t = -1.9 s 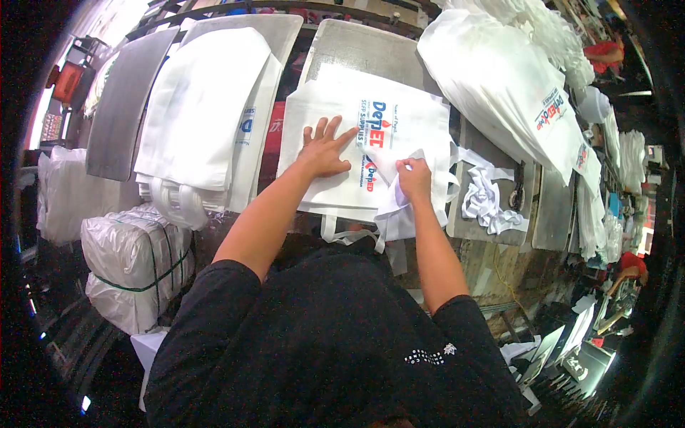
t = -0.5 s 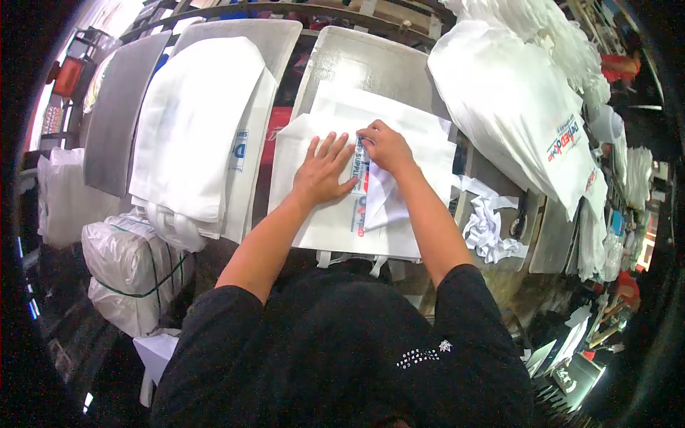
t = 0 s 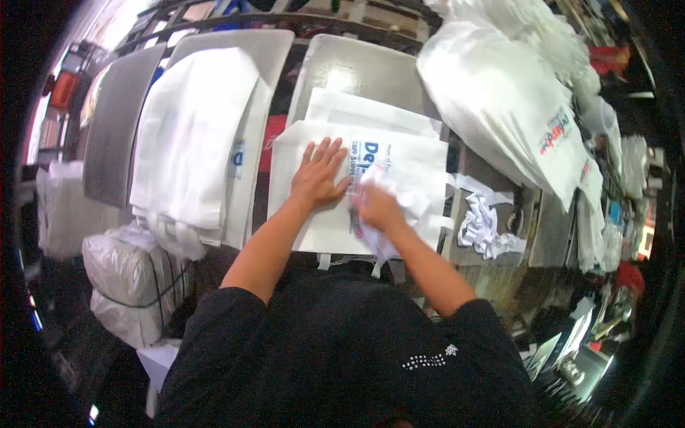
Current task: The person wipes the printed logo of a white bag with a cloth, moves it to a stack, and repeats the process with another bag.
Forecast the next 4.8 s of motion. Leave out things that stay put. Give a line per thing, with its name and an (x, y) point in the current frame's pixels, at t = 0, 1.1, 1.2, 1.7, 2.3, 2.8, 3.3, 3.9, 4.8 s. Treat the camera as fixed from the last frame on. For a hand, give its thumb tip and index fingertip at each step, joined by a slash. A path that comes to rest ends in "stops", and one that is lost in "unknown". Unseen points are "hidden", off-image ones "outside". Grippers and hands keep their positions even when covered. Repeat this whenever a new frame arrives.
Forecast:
white wiping cloth: (377, 219) (495, 370) (475, 407) (471, 383) (454, 312) (392, 204) (391, 195) (390, 205) (392, 221)
white printed tote bag: (359, 190) (543, 381) (522, 415) (476, 411) (476, 411) (476, 411) hidden hidden hidden
white printed tote bag: (190, 137) (190, 137) (190, 137) (196, 205) (362, 201) (357, 186) (349, 184) (351, 185) hidden
left hand: (348, 177)/(344, 147) (226, 197)/(195, 170) (214, 197)/(208, 179) (192, 231)/(191, 224) (367, 262)/(363, 259) (348, 214)/(336, 179) (344, 219)/(334, 177) (343, 221)/(335, 178) unknown
right hand: (360, 195)/(362, 186) (506, 391)/(507, 384) (479, 404)/(481, 409) (480, 392)/(480, 392) (503, 308)/(506, 300) (355, 208)/(358, 196) (351, 176)/(353, 171) (350, 181)/(355, 178) (351, 194)/(356, 191)

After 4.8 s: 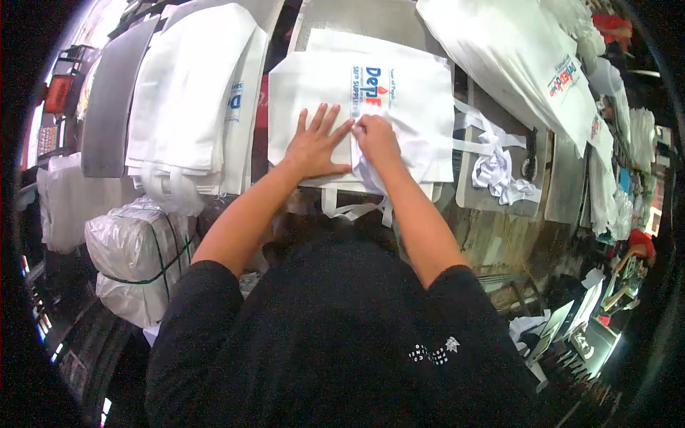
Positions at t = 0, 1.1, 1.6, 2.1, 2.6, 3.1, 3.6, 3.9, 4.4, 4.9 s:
white wiping cloth: (401, 155) (432, 172) (437, 170) (448, 167) (453, 164) (460, 164) (469, 165) (473, 164) (566, 377) (487, 267)
white printed tote bag: hidden hidden hidden hidden hidden hidden hidden hidden (369, 116) (440, 130)
translucent transfer film: hidden (376, 116) (375, 119) (380, 118) (387, 116) (397, 112) (413, 100) (456, 113) (537, 195) (537, 195)
right hand: (356, 127)/(361, 124) (375, 152)/(378, 152) (385, 143)/(389, 145) (399, 129)/(404, 131) (411, 118)/(415, 123) (423, 115)/(427, 118) (448, 107)/(450, 112) (462, 110)/(461, 113) (582, 361)/(583, 365) (497, 228)/(511, 192)

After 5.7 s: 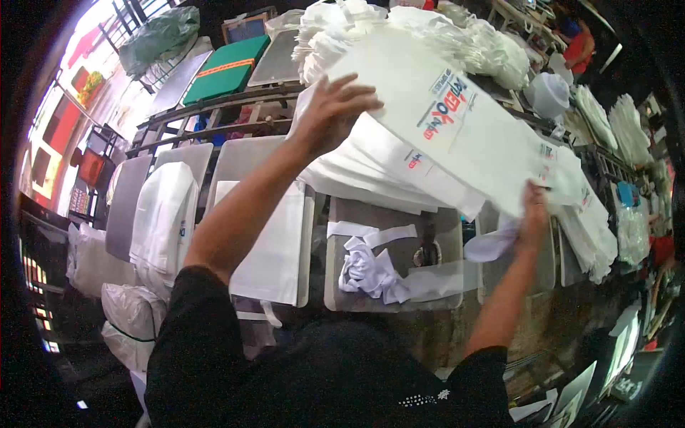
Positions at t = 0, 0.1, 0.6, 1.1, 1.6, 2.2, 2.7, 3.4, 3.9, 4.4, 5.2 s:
white wiping cloth: (492, 242) (483, 246) (453, 235) (448, 215) (347, 229) (286, 299) (259, 266) (253, 273) (277, 270) (257, 265) (281, 285)
white printed tote bag: (449, 118) (433, 120) (416, 131) (376, 126) stops
white printed tote bag: (161, 219) (161, 219) (161, 219) (159, 218) (150, 221) (214, 209) (246, 243) (251, 243) (243, 246) (250, 240) (242, 244)
left hand: (360, 110)/(377, 106) (364, 133)/(376, 123) (345, 135)/(326, 117) (174, 238)/(159, 233) (149, 234)/(149, 231) (215, 262)/(226, 264) (230, 272)/(223, 249) (232, 279)/(227, 255) (233, 273)/(232, 254) (234, 271)/(233, 254) (237, 279)/(237, 256)
right hand: (526, 194)/(532, 182) (507, 197)/(510, 190) (469, 187)/(478, 178) (485, 205)/(492, 202) (388, 230)/(402, 218) (274, 273)/(306, 251) (257, 277)/(260, 262) (252, 269)/(251, 262) (258, 271)/(260, 264) (244, 267)/(243, 262) (245, 280)/(248, 269)

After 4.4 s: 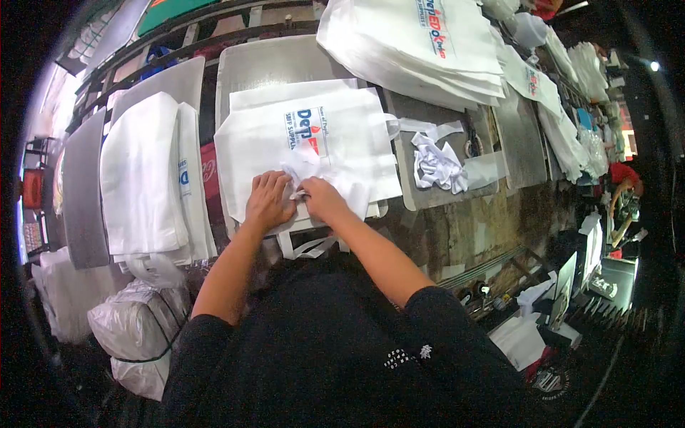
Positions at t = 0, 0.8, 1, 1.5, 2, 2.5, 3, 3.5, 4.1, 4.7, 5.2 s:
white wiping cloth: (321, 182) (372, 193) (372, 191) (374, 182) (373, 176) (376, 178) (393, 180) (408, 192) (528, 300) (497, 361) (527, 312)
white printed tote bag: (308, 152) (297, 160) (297, 161) (295, 160) (296, 158) (296, 158) (300, 162) (312, 159) (550, 296) (532, 369) (516, 346)
left hand: (291, 199)/(288, 175) (300, 208)/(296, 176) (299, 209)/(296, 175) (299, 210)/(292, 167) (300, 209)/(290, 165) (301, 207)/(293, 171) (296, 209)/(302, 176) (275, 231)/(267, 197) (413, 289)/(428, 280) (508, 320)/(531, 305) (308, 176)/(262, 148)
right hand: (303, 189)/(298, 184) (311, 204)/(312, 189) (313, 204)/(313, 195) (317, 184)/(323, 180) (321, 177)/(328, 174) (318, 186)/(319, 180) (379, 193)/(389, 188) (387, 185)/(396, 194) (551, 290)/(546, 283) (499, 396)/(494, 395) (534, 322)/(539, 308)

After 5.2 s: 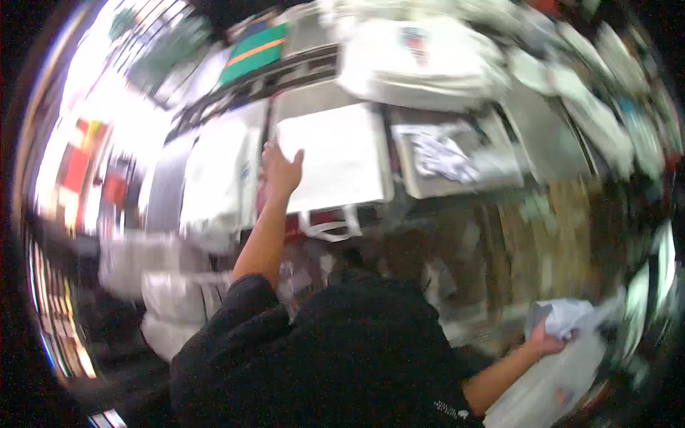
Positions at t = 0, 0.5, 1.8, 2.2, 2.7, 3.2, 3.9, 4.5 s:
white wiping cloth: (562, 317) (367, 174) (406, 178) (354, 175) (347, 194) (346, 199) (340, 195) (340, 203)
white printed tote bag: (214, 171) (207, 178) (307, 144) (317, 162) (314, 166) stops
left hand: (303, 154)/(275, 137) (232, 201)/(218, 197) (308, 192)/(310, 184) (309, 193)/(307, 176) stops
right hand: (573, 330)/(578, 310) (383, 150)/(375, 151) (439, 157)/(440, 151) (332, 167)/(335, 161) (314, 191)/(310, 185) (317, 187)/(314, 179) (314, 170)/(314, 166) (313, 166)/(316, 163)

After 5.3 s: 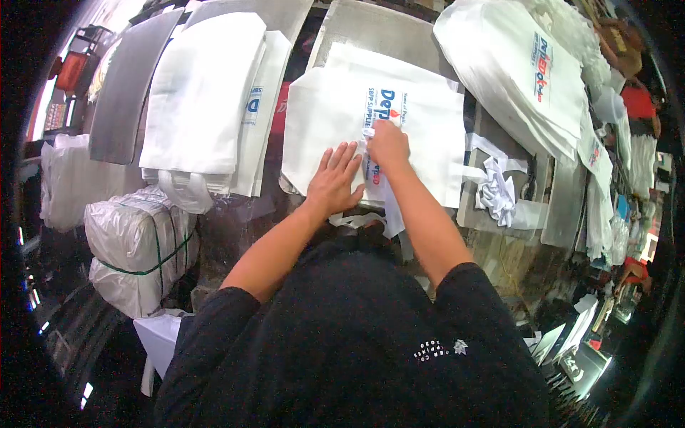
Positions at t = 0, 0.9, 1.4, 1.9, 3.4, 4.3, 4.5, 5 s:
white wiping cloth: (390, 203) (388, 225) (390, 224) (395, 216) (414, 203) (431, 195) (436, 190) (461, 187)
translucent transfer film: hidden (384, 141) (383, 140) (383, 139) (399, 138) (419, 125) (426, 123) (483, 136)
right hand: (373, 138)/(379, 130) (371, 194)/(379, 177) (371, 184)/(377, 178) (377, 174)/(382, 172) (417, 143)/(424, 139) (454, 128)/(460, 127) (465, 128)/(468, 127) (502, 153)/(508, 158)

